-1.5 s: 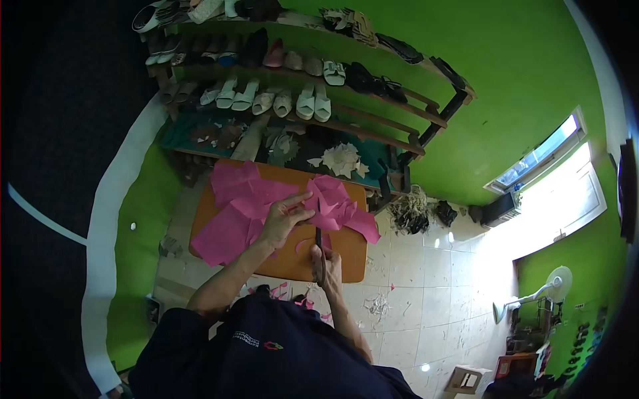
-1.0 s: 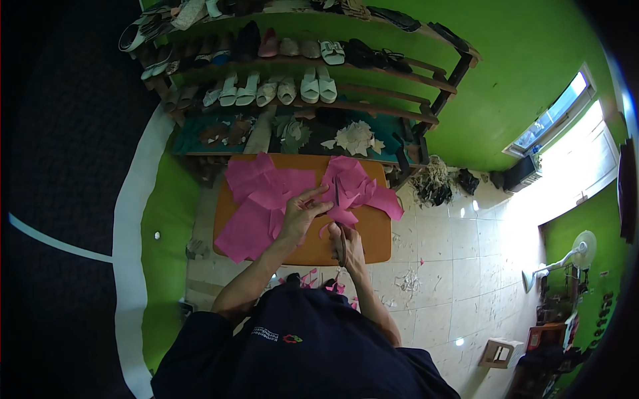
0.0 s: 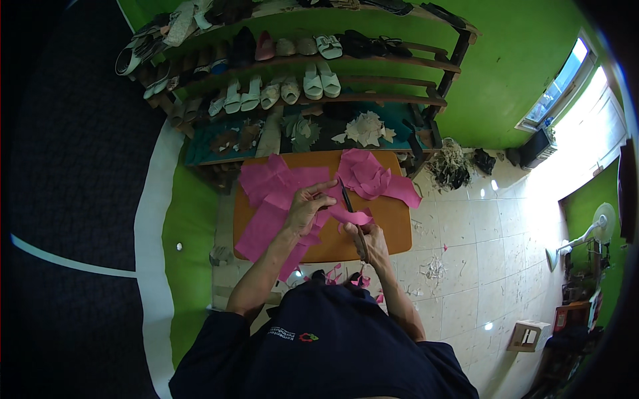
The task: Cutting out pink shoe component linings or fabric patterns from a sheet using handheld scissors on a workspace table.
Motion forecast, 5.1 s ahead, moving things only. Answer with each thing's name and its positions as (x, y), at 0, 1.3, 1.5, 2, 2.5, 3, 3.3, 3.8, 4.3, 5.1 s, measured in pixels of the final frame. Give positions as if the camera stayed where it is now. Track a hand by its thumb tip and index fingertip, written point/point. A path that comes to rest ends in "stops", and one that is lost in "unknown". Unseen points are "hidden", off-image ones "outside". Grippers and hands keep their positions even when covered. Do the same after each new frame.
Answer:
dark metal scissors: (353, 219) (358, 235) (365, 244) (393, 264) (402, 264) (408, 251) (405, 243) (407, 247) (388, 228) (366, 192)
curved pink lining piece: (333, 206) (336, 221) (346, 226) (365, 185) (366, 183) (366, 183) (366, 183) (366, 183) hidden hidden
wide pink fabric offcut: hidden (370, 225) (370, 225) (370, 225) (372, 227) (361, 264) hidden hidden hidden hidden
pink fabric pattern piece: hidden hidden hidden hidden hidden hidden (331, 212) (366, 266) (361, 185) (338, 148)
left hand: (334, 202)/(335, 182) (332, 219)/(341, 204) (339, 224)/(343, 203) (367, 193)/(359, 175) (358, 242)/(365, 244) (352, 259)/(357, 261) (333, 223)/(339, 214) (366, 261)/(372, 258) (354, 191)/(349, 179) (356, 165)/(342, 147)
right hand: (346, 223)/(357, 243) (349, 235)/(360, 252) (358, 248)/(361, 263) (388, 266)/(386, 283) (398, 265)/(400, 284) (404, 251)/(403, 271) (401, 245)/(401, 263) (402, 248)/(402, 266) (381, 233)/(384, 245) (358, 196)/(360, 206)

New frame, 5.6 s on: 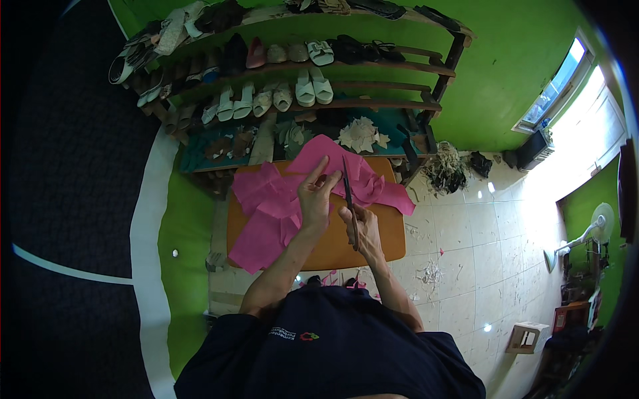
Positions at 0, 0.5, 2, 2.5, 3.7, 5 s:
dark metal scissors: (349, 202) (341, 207) (337, 206) (338, 207) (338, 208) (343, 212)
pink fabric pattern piece: (323, 160) (309, 160) (307, 173) (305, 174) (304, 172) (318, 182)
left hand: (338, 175)/(327, 157) (323, 169)/(313, 151) (325, 185)/(320, 168) (325, 188)/(317, 167) (320, 192)/(314, 165) (326, 202)/(322, 170)
right hand: (340, 209)/(348, 221) (330, 215)/(343, 231) (323, 213)/(336, 230) (327, 214)/(338, 231) (327, 215)/(343, 234) (334, 219)/(343, 233)

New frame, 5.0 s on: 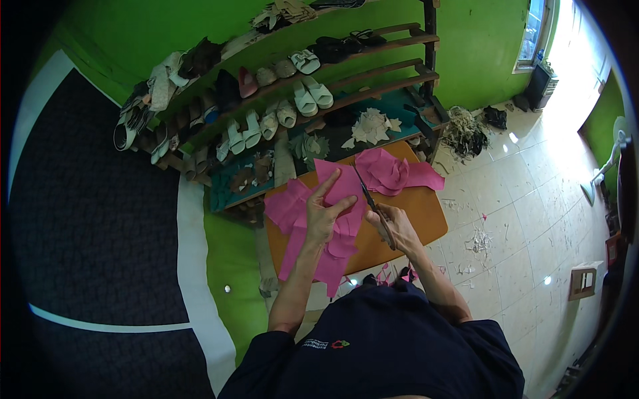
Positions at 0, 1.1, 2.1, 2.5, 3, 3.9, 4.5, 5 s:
dark metal scissors: (372, 205) (377, 208) (381, 211) (382, 211) (384, 212) (393, 221) (383, 221) (376, 208)
pink fabric pattern piece: (340, 184) (343, 190) (352, 202) (354, 206) (357, 210) (324, 205) (333, 177) (340, 161)
left hand: (353, 200)/(341, 171) (346, 200)/(336, 172) (357, 216)/(355, 186) (360, 220)/(360, 189) (363, 222)/(363, 192) (325, 199)/(315, 190) (340, 193)/(336, 178) (356, 180)/(341, 160)
right hand: (365, 214)/(378, 226) (370, 223)/(387, 232) (373, 225)/(394, 235) (376, 224)/(398, 234) (376, 225)/(397, 233) (384, 230)/(403, 245) (375, 232)/(389, 242) (365, 217)/(376, 225)

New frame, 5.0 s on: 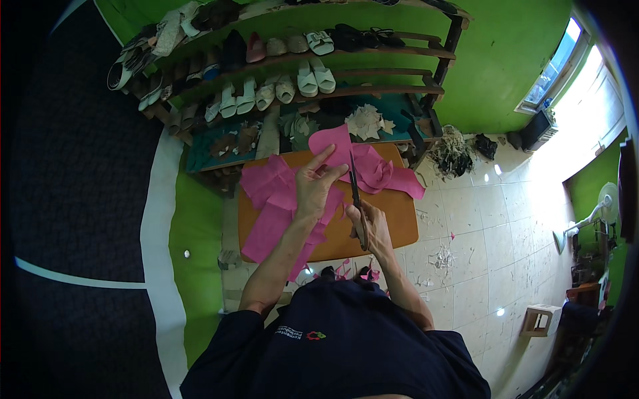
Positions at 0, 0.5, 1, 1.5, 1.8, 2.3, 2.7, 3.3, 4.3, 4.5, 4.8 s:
pink fabric pattern piece: (332, 147) (334, 145) (333, 141) (339, 145) (342, 145) (344, 146) (345, 148) (353, 167) stops
left hand: (344, 169)/(333, 146) (342, 170)/(334, 147) (338, 169)/(330, 143) (340, 177)/(333, 144) (339, 175)/(334, 141) (335, 178)/(335, 144) (333, 173)/(336, 143) (334, 186)/(345, 159) (338, 182)/(345, 158) stops
right hand: (346, 208)/(354, 218) (346, 207)/(357, 221) (345, 210)/(359, 224) (345, 207)/(357, 221) (347, 208)/(361, 223) (349, 211)/(367, 226) (351, 213)/(370, 228) (352, 212)/(359, 226) (356, 211)/(366, 228) stops

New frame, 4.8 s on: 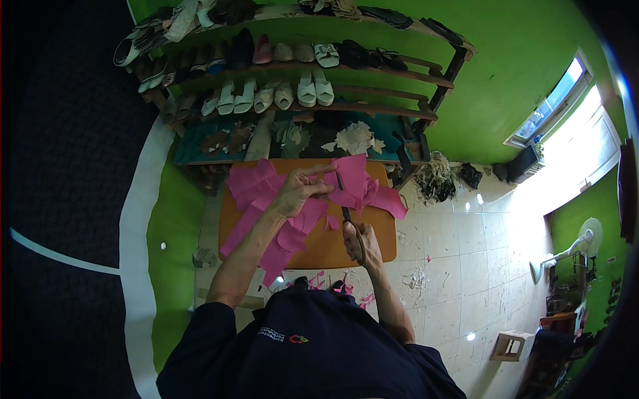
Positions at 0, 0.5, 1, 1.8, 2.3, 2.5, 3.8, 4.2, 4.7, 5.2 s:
pink fabric pattern piece: (347, 180) (343, 177) (343, 184) (345, 185) (346, 181) (347, 181) (346, 186) (345, 190) (341, 200) (335, 206)
right hand: (343, 221)/(352, 239) (341, 224)/(349, 241) (341, 223)/(348, 241) (345, 221)/(349, 242) (344, 224)/(347, 237) (343, 223)/(346, 237) (336, 215)/(340, 229) stops

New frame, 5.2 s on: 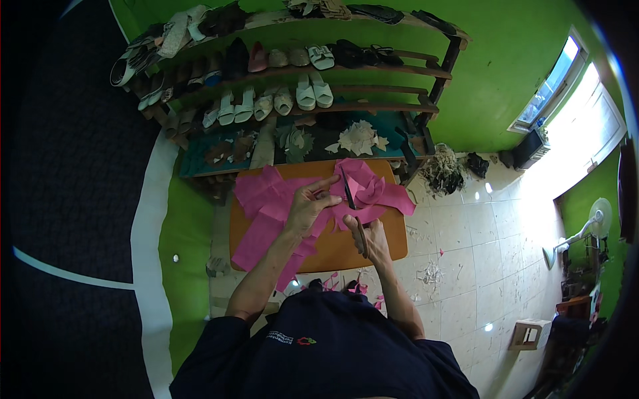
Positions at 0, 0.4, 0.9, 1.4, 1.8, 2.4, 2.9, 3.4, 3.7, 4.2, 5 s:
dark metal scissors: (354, 211) (355, 214) (358, 220) (364, 235) (386, 250) (409, 258) (399, 251) (397, 249) (395, 245) (391, 232) (404, 209)
pink fabric pattern piece: (341, 207) (337, 210) (333, 216) (341, 226) (356, 194) stops
small pink fabric scrap: (340, 224) (340, 224) (340, 224) (340, 224) (340, 224) (367, 245) hidden hidden hidden hidden hidden
pointed pink fabric offcut: hidden hidden hidden (367, 224) (367, 224) (377, 269) hidden hidden hidden hidden hidden
pink fabric pattern piece: hidden hidden hidden hidden hidden hidden (301, 234) (298, 244) (301, 238) (352, 235) (379, 212)
left hand: (338, 202)/(337, 179) (336, 203)/(337, 181) (333, 206)/(339, 185) (338, 219)/(347, 202) (350, 202)/(346, 182) (378, 268)/(376, 250) (317, 241)/(307, 236) (293, 240)/(285, 232) (300, 242)/(286, 229) (340, 236)/(355, 223) (362, 220)/(359, 204)
right hand: (344, 217)/(350, 228) (345, 221)/(354, 235) (350, 228)/(366, 247) (357, 237)/(367, 256) (382, 249)/(382, 263) (405, 256)/(406, 276) (396, 251)/(399, 269) (392, 250)/(396, 267) (390, 248)/(396, 264) (381, 242)/(386, 244) (383, 220)/(391, 218)

